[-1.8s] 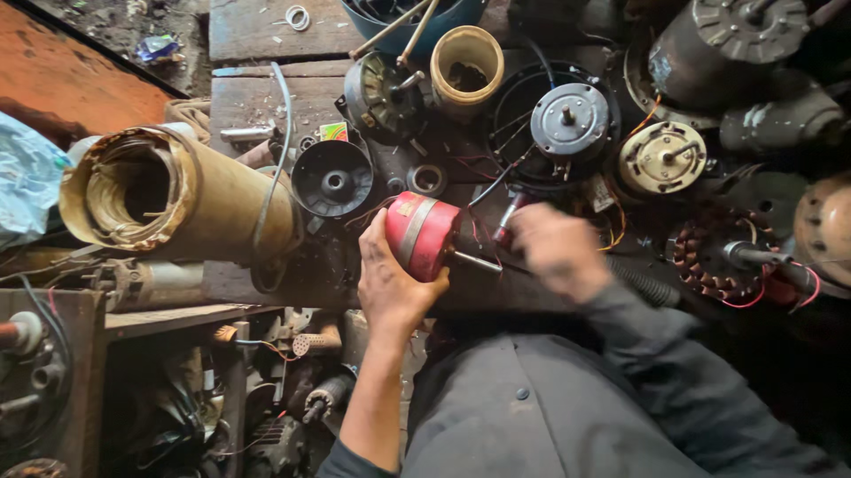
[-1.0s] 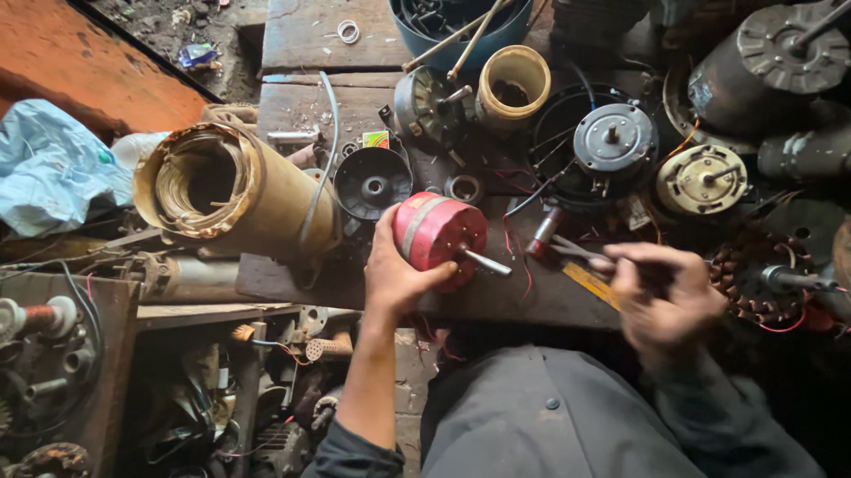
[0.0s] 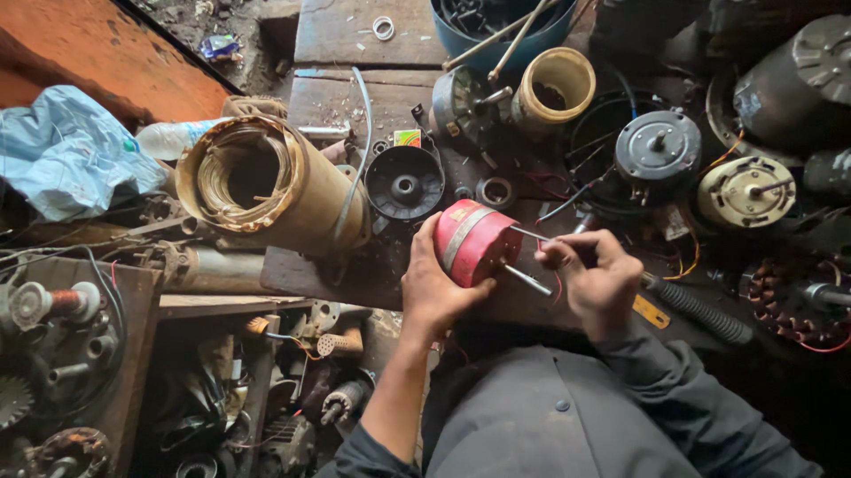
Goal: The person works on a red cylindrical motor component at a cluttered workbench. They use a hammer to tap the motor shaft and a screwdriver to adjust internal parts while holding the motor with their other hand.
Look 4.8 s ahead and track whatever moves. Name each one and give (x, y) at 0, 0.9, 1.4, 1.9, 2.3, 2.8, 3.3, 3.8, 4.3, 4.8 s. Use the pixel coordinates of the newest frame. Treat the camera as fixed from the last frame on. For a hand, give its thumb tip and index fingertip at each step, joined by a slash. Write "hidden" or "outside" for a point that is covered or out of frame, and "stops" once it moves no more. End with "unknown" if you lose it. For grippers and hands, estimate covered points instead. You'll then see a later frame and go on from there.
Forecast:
red cylindrical motor: (476, 244) (491, 256) (491, 255) (488, 253) (485, 253) (485, 247) (488, 251) (480, 249) (477, 258) (474, 269)
red-headed hammer with black grip: (652, 283) (652, 283) (652, 283) (652, 283) (652, 283) (652, 283) (652, 283) (648, 287) (644, 291) (578, 335)
long thin metal bolt: (535, 235) (548, 259) (542, 253) (533, 243) hidden hidden hidden hidden (514, 238) (506, 240)
left hand: (493, 283)/(437, 213) (506, 296)/(457, 224) (505, 295)/(457, 222) (509, 304)/(451, 224) (512, 254)/(465, 215) (513, 250)/(466, 218) (519, 263)/(470, 220) (513, 258)/(451, 202) (492, 321)/(474, 224) (498, 323)/(460, 229)
right hand: (553, 242)/(559, 238) (565, 273)/(566, 270) (567, 266)/(549, 264) (559, 268)/(544, 242) (542, 272)/(529, 250) (539, 266)/(541, 252) (544, 263)/(541, 255) (550, 262)/(551, 241) (636, 295)/(642, 275) (577, 301)/(579, 278)

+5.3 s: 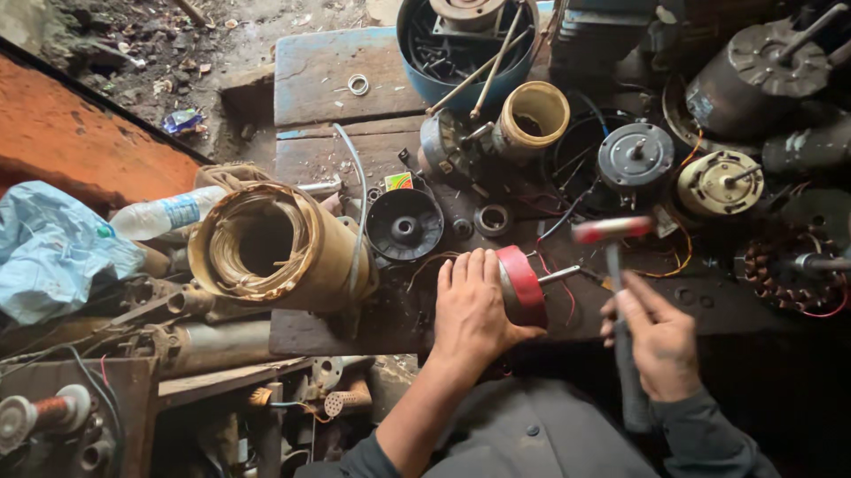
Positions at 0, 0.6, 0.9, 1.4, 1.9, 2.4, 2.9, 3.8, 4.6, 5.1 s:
red cylindrical motor: (508, 287) (509, 282) (533, 274) (545, 264) (546, 264) (535, 276) (544, 295) (518, 284) (525, 281) (519, 276)
red-headed hammer with black grip: (621, 316) (657, 284) (651, 277) stops
left hand: (539, 335)/(489, 250) (526, 327)/(464, 241) (560, 327)/(490, 237) (573, 304)/(489, 228) (569, 304)/(496, 229) (573, 332)/(491, 251) (504, 313)/(526, 240) (545, 312)/(476, 262) (545, 307)/(483, 257) (542, 300)/(482, 254)
right hand: (623, 300)/(617, 275) (587, 254)/(592, 226) (553, 237)/(537, 228) (578, 228)/(552, 230) (575, 228)/(551, 231) (555, 241)/(533, 233) (524, 263)/(525, 260) (567, 294)/(562, 277) (566, 300)/(557, 286) (558, 292)/(556, 278)

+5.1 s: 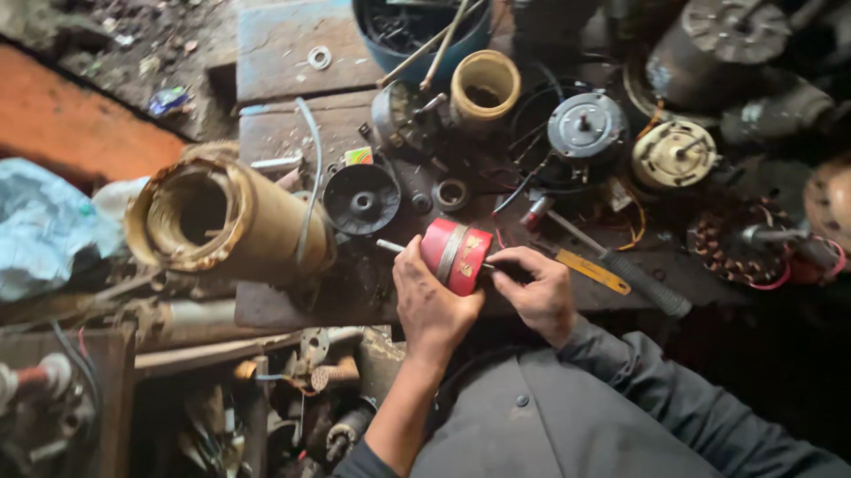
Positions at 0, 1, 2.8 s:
right hand: (497, 274)/(495, 260) (493, 264)/(496, 263) (483, 241)/(487, 260)

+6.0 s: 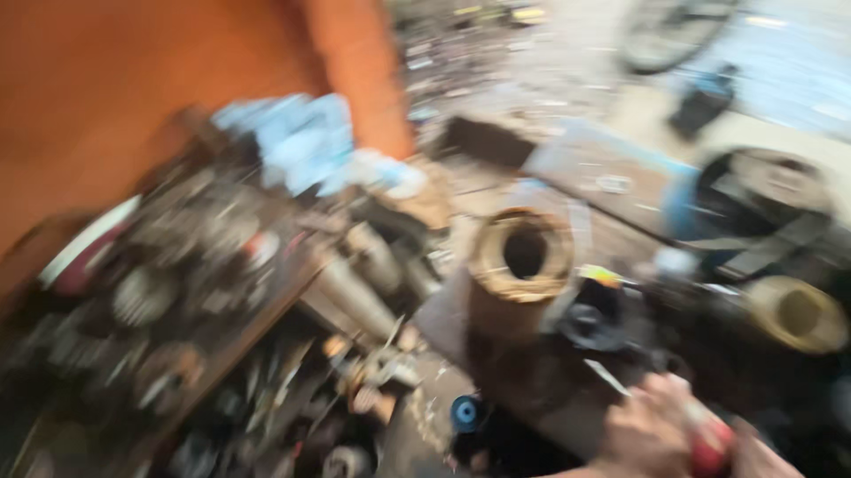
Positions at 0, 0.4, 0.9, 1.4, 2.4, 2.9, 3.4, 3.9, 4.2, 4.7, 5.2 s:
red cylindrical motor: (698, 438) (663, 436) (665, 426) (681, 432) (687, 423) (674, 417) (675, 426) (654, 412) (660, 416) (671, 406) (682, 396)
left hand: (528, 470)/(505, 388) outside/(649, 380) (671, 476)/(657, 374) (689, 476)/(675, 376) (689, 471)/(679, 374) (690, 459)/(660, 374) outside/(668, 380) (662, 445)/(644, 372) (671, 441)/(658, 369) unknown
right hand: (720, 437)/(721, 434) (688, 439)/(668, 441) (689, 432)/(674, 438) (709, 434)/(692, 440) (733, 433)/(728, 443) (711, 420)/(692, 444) (721, 435)/(709, 441) (718, 434)/(696, 450) (714, 435)/(694, 451) (672, 405)/(656, 403) (683, 414)/(673, 414)

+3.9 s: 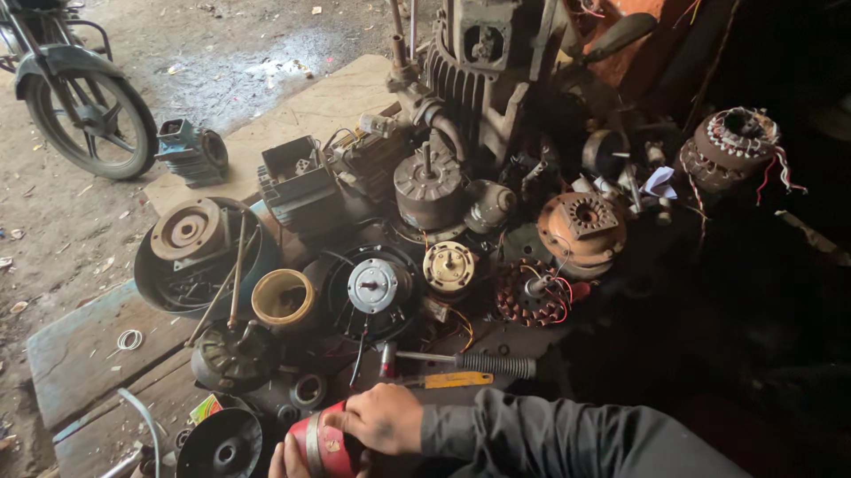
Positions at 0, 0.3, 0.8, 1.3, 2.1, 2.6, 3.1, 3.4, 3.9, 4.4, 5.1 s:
red cylindrical motor: (326, 443) (326, 446) (316, 437) (306, 428) (318, 450) (287, 468) (280, 477) outside outside outside (284, 477)
red-headed hammer with black grip: (459, 360) (459, 360) (459, 360) (459, 360) (459, 360) (434, 369) (437, 399) (459, 380) (444, 437) (470, 422) (461, 409)
right hand: (332, 425)/(359, 428) (331, 430)/(357, 433) (317, 433)/(328, 429) (319, 436)/(334, 426) (358, 410)/(356, 412) (424, 375)/(420, 358) (422, 394)/(407, 381) (446, 391)/(420, 359) (427, 440)/(423, 421) (458, 424)/(453, 407) (437, 417)/(431, 401)

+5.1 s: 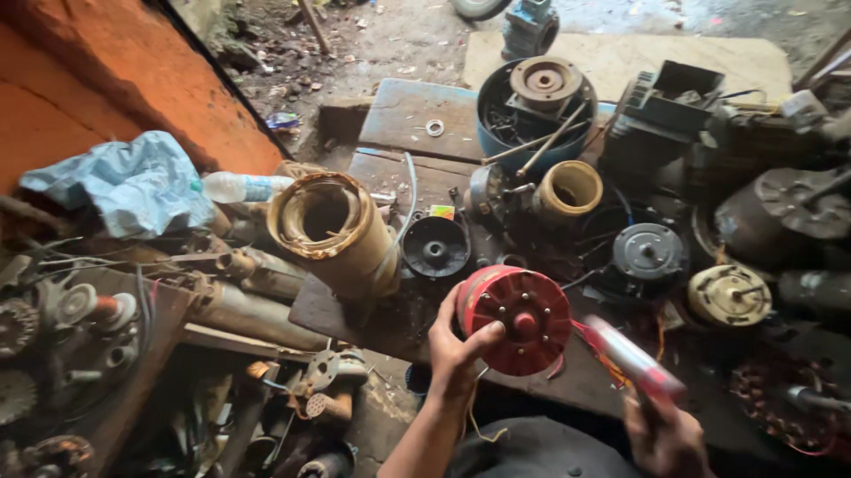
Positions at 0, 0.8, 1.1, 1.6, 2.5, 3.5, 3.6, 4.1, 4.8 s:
red cylindrical motor: (515, 319) (513, 341) (514, 347) (509, 344) (513, 344) (511, 347) (510, 345) (516, 345) (519, 336)
red-headed hammer with black grip: (652, 412) (644, 377) (637, 371) stops
left hand: (496, 328)/(472, 277) (511, 376)/(527, 323) (523, 390)/(558, 366) (533, 394)/(556, 366) (541, 399)/(564, 372) (535, 396)/(562, 375) (534, 394)/(562, 373) (541, 387)/(568, 367) (525, 368)/(558, 330)
right hand: (618, 395)/(624, 379) (623, 357)/(630, 333) (536, 324)/(515, 294) (531, 301)/(519, 307) (544, 273)/(545, 312) (535, 276)/(555, 318) (535, 275)/(556, 318) (544, 267)/(538, 297) (642, 350)/(633, 349)

